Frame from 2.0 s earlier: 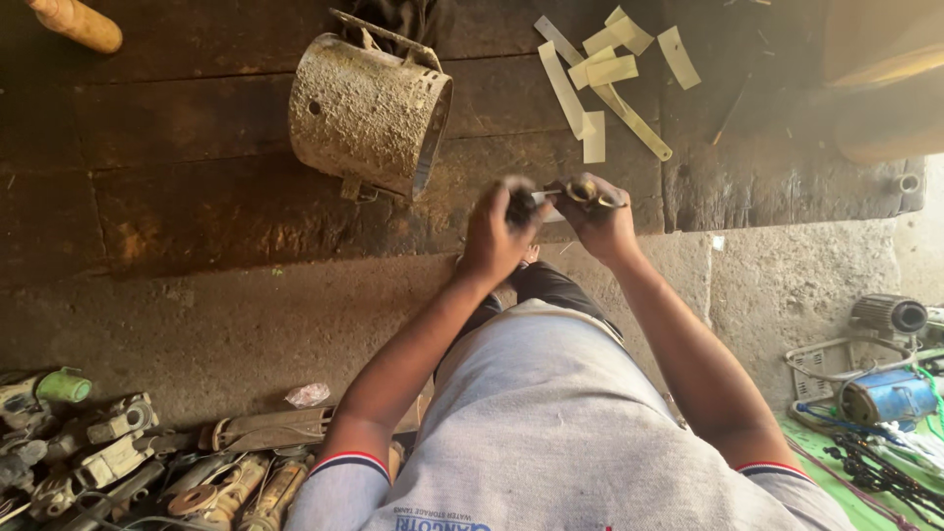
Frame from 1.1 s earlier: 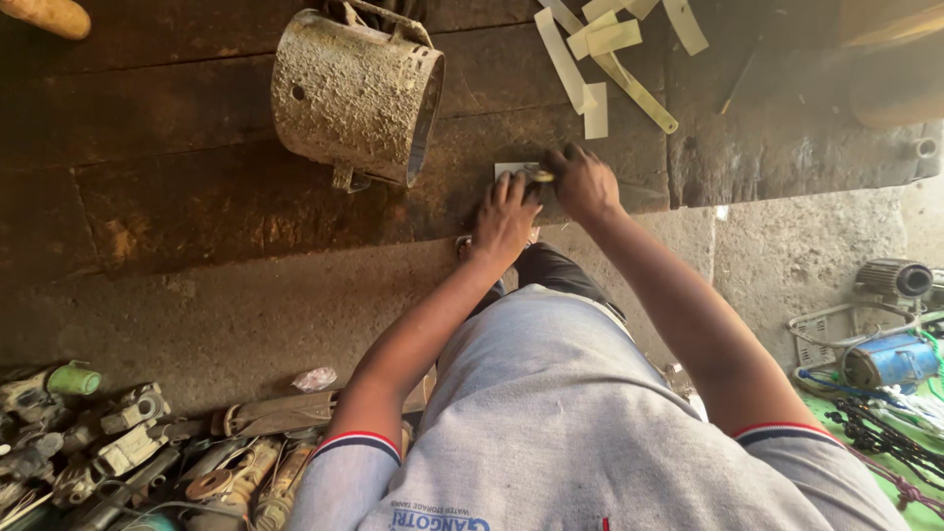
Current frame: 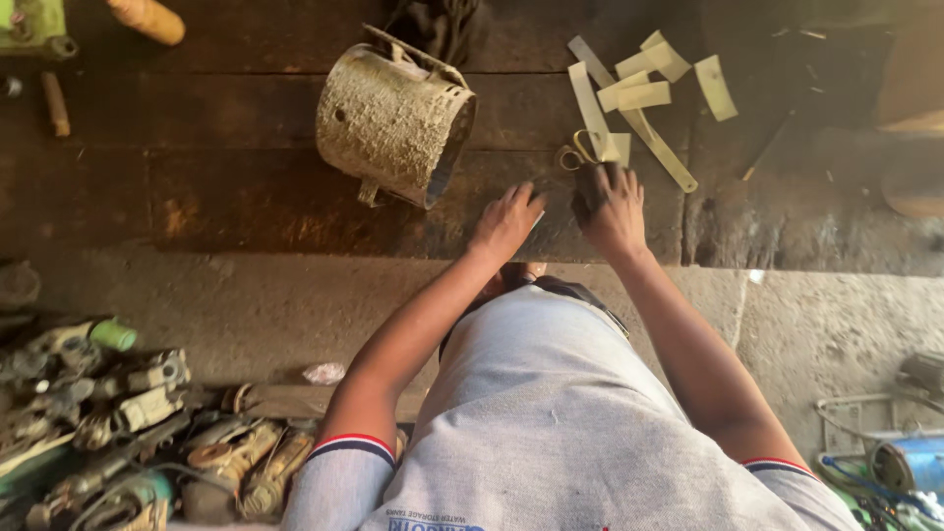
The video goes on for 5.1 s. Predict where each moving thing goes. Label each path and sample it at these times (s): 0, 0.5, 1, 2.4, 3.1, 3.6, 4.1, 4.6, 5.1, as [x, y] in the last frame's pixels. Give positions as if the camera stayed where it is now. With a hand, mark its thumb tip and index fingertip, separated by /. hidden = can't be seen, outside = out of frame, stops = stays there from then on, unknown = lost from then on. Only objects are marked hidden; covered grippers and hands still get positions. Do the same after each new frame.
brass-handled scissors: [597, 177] [612, 161] stops
short insulation paper strip: [534, 215] [528, 215] [460, 175] hidden hidden hidden hidden hidden hidden
short insulation paper strip: [618, 149] [618, 149] [618, 149] [618, 149] [618, 149] [619, 148] [630, 139] [567, 200] [554, 223]
left hand: [535, 214]/[544, 198] [509, 205]/[502, 193] [437, 217]/[441, 206] [337, 111]/[350, 113] [324, 107]/[346, 104] [279, 125]/[285, 115] [404, 179]/[418, 175] [563, 203]/[563, 180] [556, 217]/[559, 205]
right hand: [577, 196]/[584, 169] [521, 229]/[527, 192] [466, 191]/[466, 170] [457, 167]/[459, 158] [454, 161]/[456, 142] [623, 153]/[629, 120] [625, 154]/[638, 119] [588, 196]/[591, 180] [573, 234]/[571, 220]

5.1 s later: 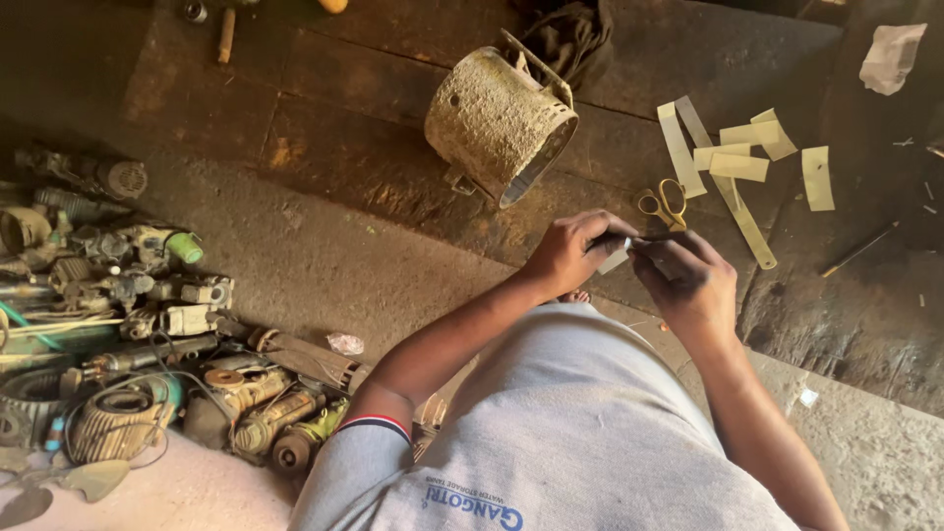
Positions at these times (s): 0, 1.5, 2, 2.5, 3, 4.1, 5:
brass-handled scissors: [674, 221] [674, 221] [674, 221] [674, 221] [674, 221] [689, 248] [671, 258]
short insulation paper strip: [615, 255] [610, 257] [610, 256] [613, 263] [627, 254] [634, 210] [622, 203]
left hand: [622, 247]/[629, 236] [609, 267]/[617, 244] [613, 249]/[618, 241] [617, 249]/[626, 242] [632, 240]/[631, 234] [619, 247]/[638, 233] [634, 237]/[647, 234]
right hand: [635, 263]/[638, 249] [629, 262]/[638, 255] [624, 269]/[630, 253] [630, 257]/[639, 255] [640, 254]/[649, 243] [671, 233]/[679, 218] [655, 237]/[655, 241]

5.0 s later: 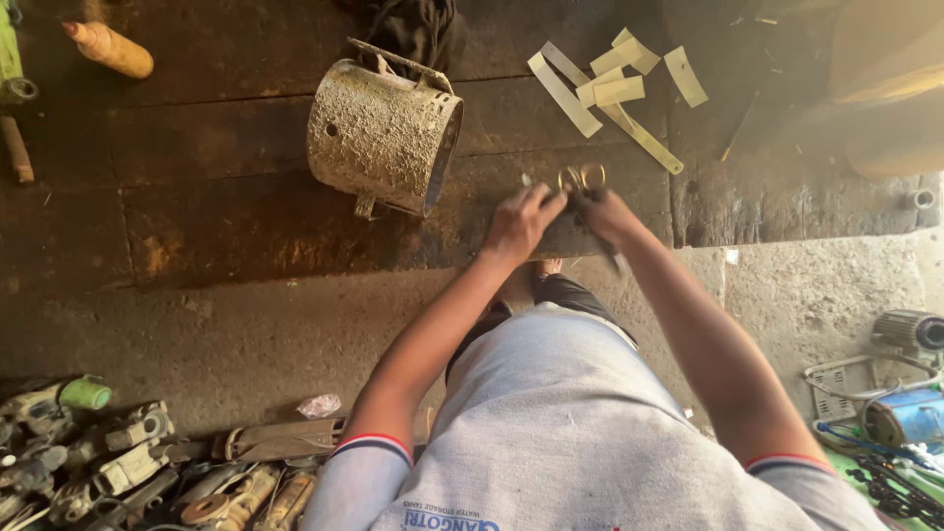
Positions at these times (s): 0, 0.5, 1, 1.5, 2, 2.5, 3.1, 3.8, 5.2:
brass-handled scissors: [593, 209] [616, 200] [588, 209] [604, 193] [595, 179] [600, 169] stops
short insulation paper strip: [528, 181] [564, 210] [529, 189] [537, 183] [521, 190] [511, 218] [434, 187] hidden hidden
left hand: [552, 207]/[563, 200] [549, 200]/[547, 196] [546, 224]/[544, 215] [545, 228]/[552, 200] [544, 223]/[556, 211] [488, 213]/[488, 197] [432, 227]/[430, 216] [295, 170]/[282, 158] [283, 131]/[286, 127]
right hand: [572, 197]/[572, 200] [572, 200]/[573, 193] [577, 212]/[584, 190] [583, 202]/[580, 174] [581, 183]/[588, 162] [506, 233]/[505, 195] [443, 197]/[440, 185] [431, 184]/[435, 165] [472, 157]/[473, 142]

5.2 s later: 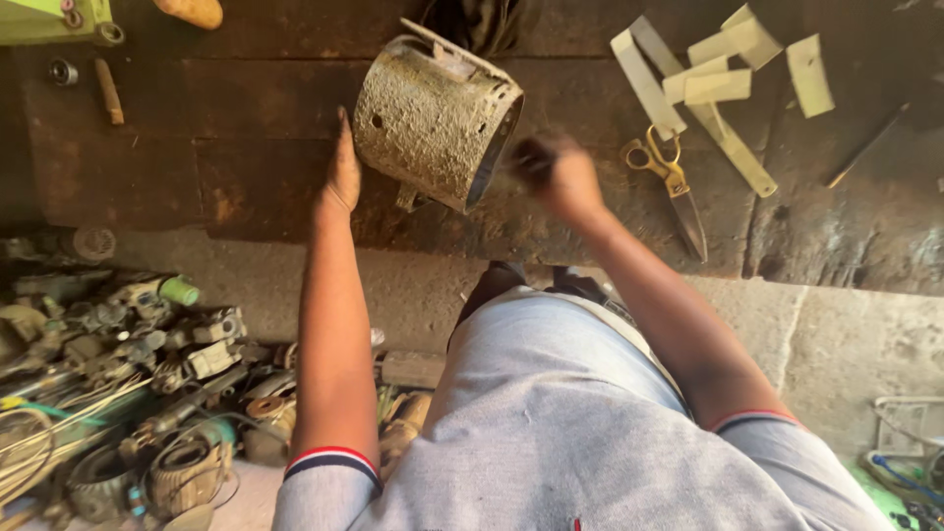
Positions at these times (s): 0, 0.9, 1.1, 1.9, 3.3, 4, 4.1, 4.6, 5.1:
short insulation paper strip: [692, 78] [617, 178] [581, 243] [576, 279] [574, 300] [571, 311] [572, 305] [593, 300] [600, 214]
left hand: [341, 120]/[347, 109] [506, 243]/[501, 224] [576, 254]/[578, 231] [573, 277]/[573, 262] [581, 320]/[575, 285] [573, 302]/[573, 297] [572, 298]/[573, 291] [588, 294]/[583, 285] [603, 228]/[596, 223]
right hand: [522, 168]/[525, 153] [659, 174]/[657, 160] [600, 253]/[597, 239] [591, 284]/[594, 274] [602, 315]/[610, 296] [586, 312]/[593, 307] [582, 304]/[592, 299] [597, 299]/[603, 285] [634, 225]/[650, 203]

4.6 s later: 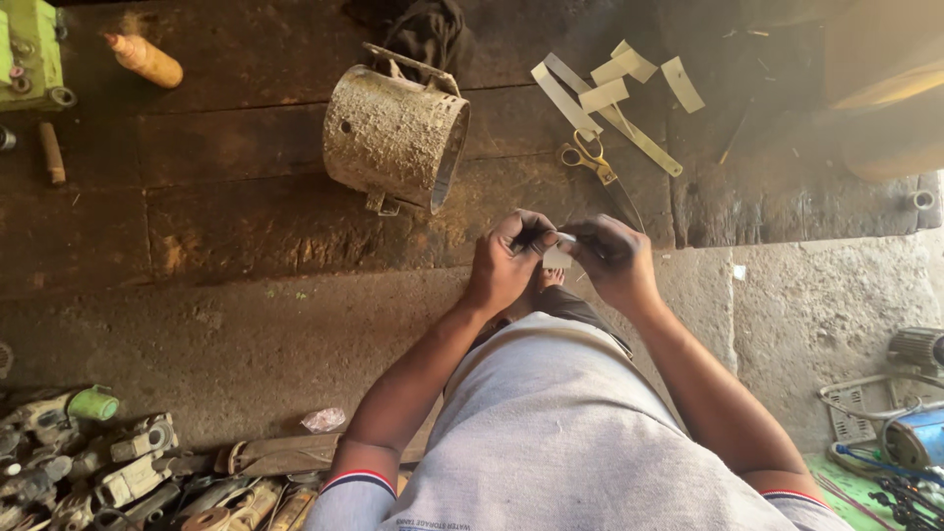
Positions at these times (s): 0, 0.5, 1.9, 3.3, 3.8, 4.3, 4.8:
brass-handled scissors: [603, 171] [603, 171] [588, 201] [606, 186] [588, 188] [615, 177] [615, 177]
short insulation paper strip: [559, 252] [549, 193] [515, 200] [543, 184] [535, 182] [541, 197] [463, 170]
left hand: [555, 235]/[549, 230] [554, 198]/[547, 196] [538, 217]/[554, 204] [545, 222]/[559, 199] [549, 214]/[560, 203] [523, 192]/[523, 177] [457, 195]/[457, 189]
right hand: [563, 244]/[566, 229] [580, 198]/[589, 176] [569, 201]/[579, 206] [595, 207]/[600, 203] [580, 205]/[580, 192] [543, 218]/[548, 178] [472, 179]/[467, 167]

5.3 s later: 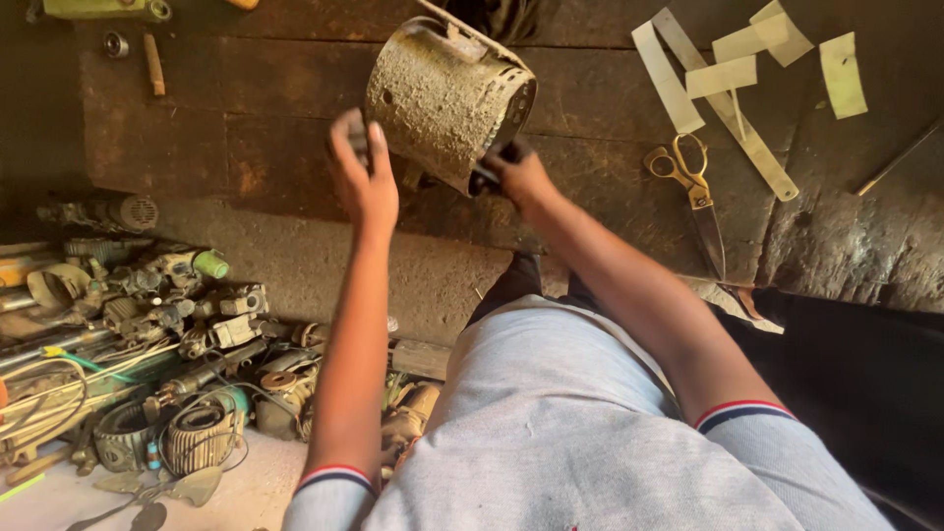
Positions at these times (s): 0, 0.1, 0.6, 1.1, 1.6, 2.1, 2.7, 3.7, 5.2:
short insulation paper strip: [721, 77] [721, 77] [721, 77] [721, 77] [721, 77] [721, 77] [721, 77] [606, 184] [591, 288]
left hand: [374, 131]/[361, 118] [363, 103]/[358, 93] [352, 88]/[363, 82] [352, 89]/[366, 83] [351, 89]/[366, 85] [353, 88]/[363, 83] [358, 87]/[369, 83] [571, 212]/[564, 178] [581, 299]/[576, 291]
right hand: [482, 154]/[490, 151] [477, 153]/[484, 143] [480, 164]/[478, 162] [474, 172]/[482, 166] [480, 161]/[486, 152] [473, 160]/[480, 156] [598, 112]/[604, 97] [644, 196]/[632, 172] [593, 310]/[602, 303]

